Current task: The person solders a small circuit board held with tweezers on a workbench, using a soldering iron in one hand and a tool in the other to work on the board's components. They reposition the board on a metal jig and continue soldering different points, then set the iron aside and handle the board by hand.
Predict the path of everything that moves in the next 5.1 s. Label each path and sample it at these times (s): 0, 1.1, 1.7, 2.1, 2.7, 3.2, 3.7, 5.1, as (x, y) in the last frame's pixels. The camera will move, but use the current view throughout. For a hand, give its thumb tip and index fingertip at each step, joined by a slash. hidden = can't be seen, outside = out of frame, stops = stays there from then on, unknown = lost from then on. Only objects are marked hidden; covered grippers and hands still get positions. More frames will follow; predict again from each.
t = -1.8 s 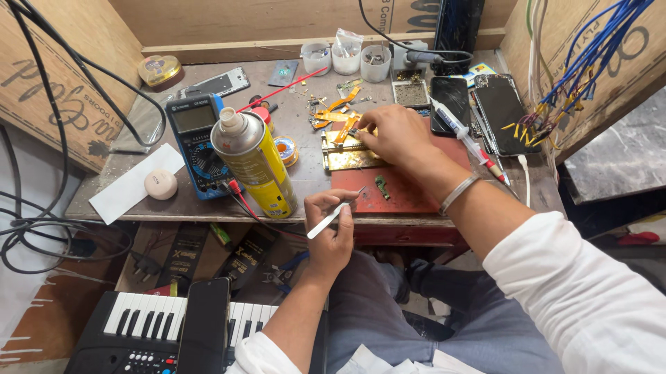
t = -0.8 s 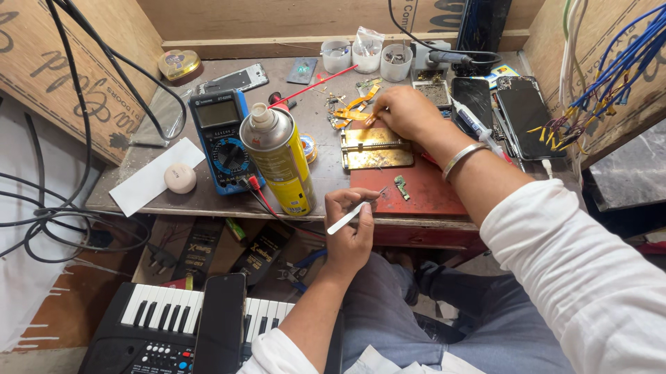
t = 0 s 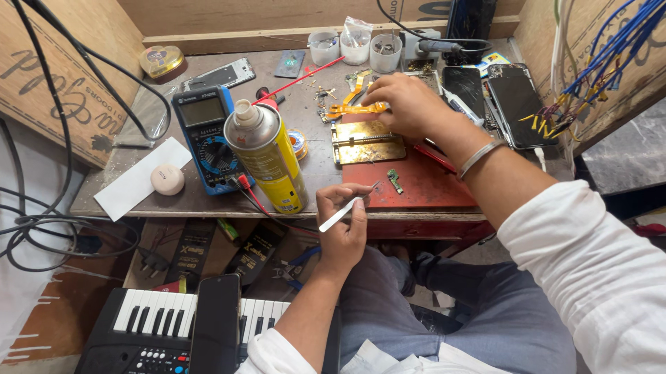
silver tweezers: (342, 212) (337, 214) (334, 221) (335, 209) (332, 216) (338, 224) (338, 229) (346, 198)
small green circuit board: (395, 181) (395, 181) (408, 185) (413, 172) (406, 148) hidden hidden (389, 174)
gold metal board-holder jig: (368, 141) (374, 153) (374, 152) (374, 152) (374, 152) (366, 153) (394, 173) (407, 180)
left hand: (359, 201)/(349, 193) (353, 200)/(344, 192) (352, 196)/(345, 196) (349, 184)/(347, 182) (365, 210)/(357, 200) (368, 219)/(362, 211) (368, 220)/(361, 214) (373, 186)/(370, 169)
right hand: (374, 117)/(363, 106) (378, 153)/(372, 150) (404, 185)/(403, 175) (405, 171)/(405, 157) (399, 138)/(393, 140) (371, 154)/(371, 148) (401, 176)/(401, 167) (390, 188)/(388, 182)

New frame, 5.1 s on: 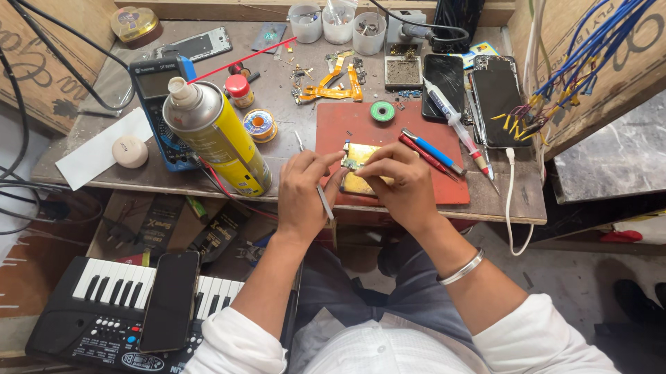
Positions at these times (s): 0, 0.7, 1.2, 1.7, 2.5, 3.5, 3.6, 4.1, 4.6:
silver tweezers: (316, 183) (318, 194) (319, 193) (321, 192) (323, 193) (321, 176) (322, 175) (325, 166) (324, 162)
left hand: (346, 173)/(343, 156) (340, 178)/(340, 168) (339, 178)/(342, 165) (343, 178)/(342, 163) (344, 179)/(343, 166) (337, 161)/(343, 142) (338, 160)/(344, 144) (341, 152)/(344, 147) (340, 149)/(340, 146)
right hand: (364, 176)/(360, 170) (380, 170)/(383, 160) (365, 188)/(366, 174) (366, 181)/(371, 175) (360, 180)/(366, 178) stops

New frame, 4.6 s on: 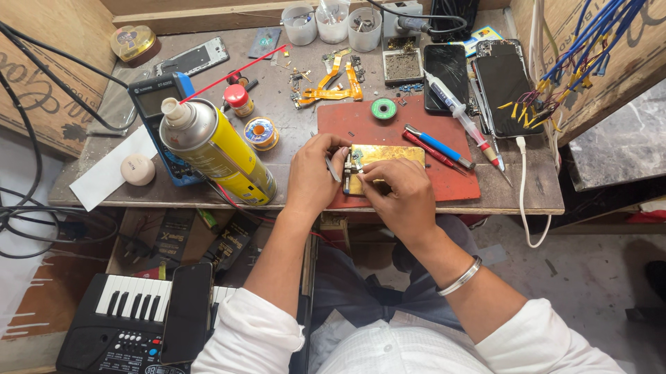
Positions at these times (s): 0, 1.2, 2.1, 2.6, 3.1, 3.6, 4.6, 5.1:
silver tweezers: (329, 164) (322, 170) (316, 176) (319, 180) stops
left hand: (345, 149)/(344, 146) (344, 157)/(343, 153) (340, 170)/(341, 161) (343, 172)/(345, 153) (343, 172)/(345, 154) (343, 172)/(343, 156) (344, 175)/(342, 168) (343, 174)/(341, 169)

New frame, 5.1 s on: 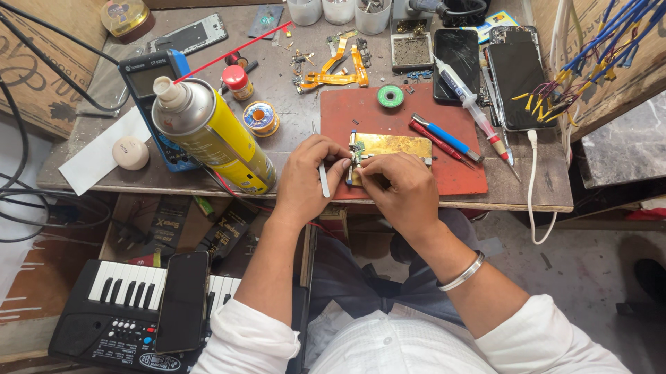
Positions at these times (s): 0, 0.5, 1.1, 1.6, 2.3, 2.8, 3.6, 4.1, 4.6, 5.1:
left hand: (345, 163)/(343, 158) (344, 164)/(341, 161) (344, 168)/(340, 161) (345, 170)/(341, 163) (347, 173)/(342, 164) (347, 169)/(342, 157) (352, 173)/(357, 139) stops
right hand: (360, 173)/(367, 171) (359, 174)/(367, 173) (361, 176)/(368, 173) (362, 175)/(368, 173) (360, 172)/(366, 168) (360, 172)/(366, 169) (370, 171)/(370, 166) (379, 168)/(382, 157) (365, 166)/(370, 160) (365, 167)/(369, 159)

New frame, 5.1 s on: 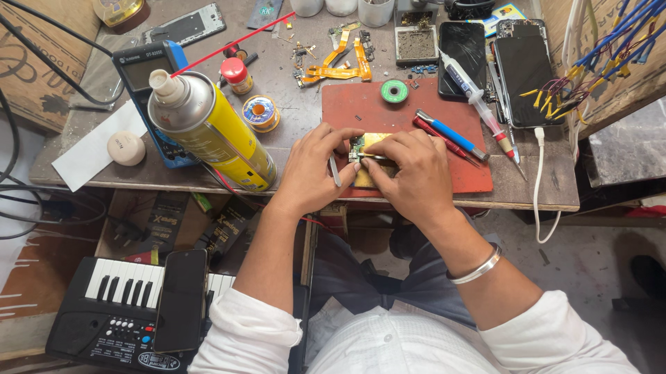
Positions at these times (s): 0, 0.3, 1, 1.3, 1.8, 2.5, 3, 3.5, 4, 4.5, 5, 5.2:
right hand: (366, 163)/(370, 155) (366, 162)/(369, 156) (366, 160)/(369, 155) (366, 161)/(370, 155) (366, 161)/(371, 155) (365, 162)/(370, 156) (365, 161)/(369, 156) (377, 163)/(381, 153) (366, 164)/(369, 156) (422, 151)/(423, 141) (413, 158)/(414, 149) (418, 162)/(418, 145)

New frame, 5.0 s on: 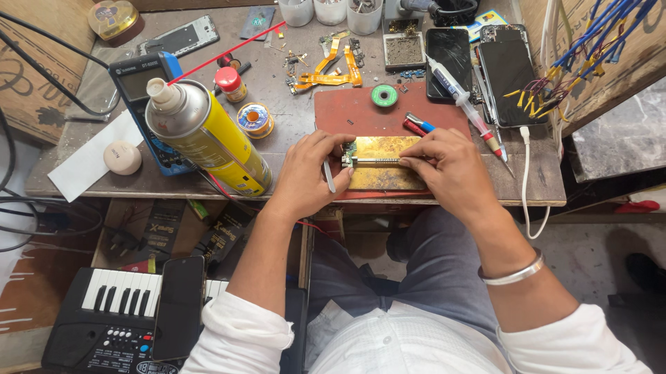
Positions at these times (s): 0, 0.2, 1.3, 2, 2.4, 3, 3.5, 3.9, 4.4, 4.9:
silver tweezers: (327, 169) (327, 170) (328, 170) (329, 171) (328, 170) (328, 170) (323, 169) (302, 164) (287, 152) (280, 144)
gold metal board-holder jig: (386, 162) (387, 163) (387, 163) (387, 163) (386, 163) (387, 163) (384, 162) (372, 156) (369, 150) (382, 160)
left hand: (347, 173)/(350, 141) (347, 173)/(350, 141) (349, 174)/(351, 141) (349, 174)/(352, 141) (348, 175)/(351, 141) (348, 174)/(351, 141) (346, 175)/(349, 127) (314, 158)/(324, 126) (300, 133)/(297, 115) (302, 141)/(295, 139)
right hand: (406, 161)/(406, 152) (410, 165)/(410, 148) (387, 160)/(396, 156) (391, 163)/(396, 154) (388, 162)/(399, 152) (387, 160)/(395, 156) (385, 159)/(394, 156) (374, 149)/(383, 144) (371, 148)/(381, 134) (394, 153)/(404, 134)

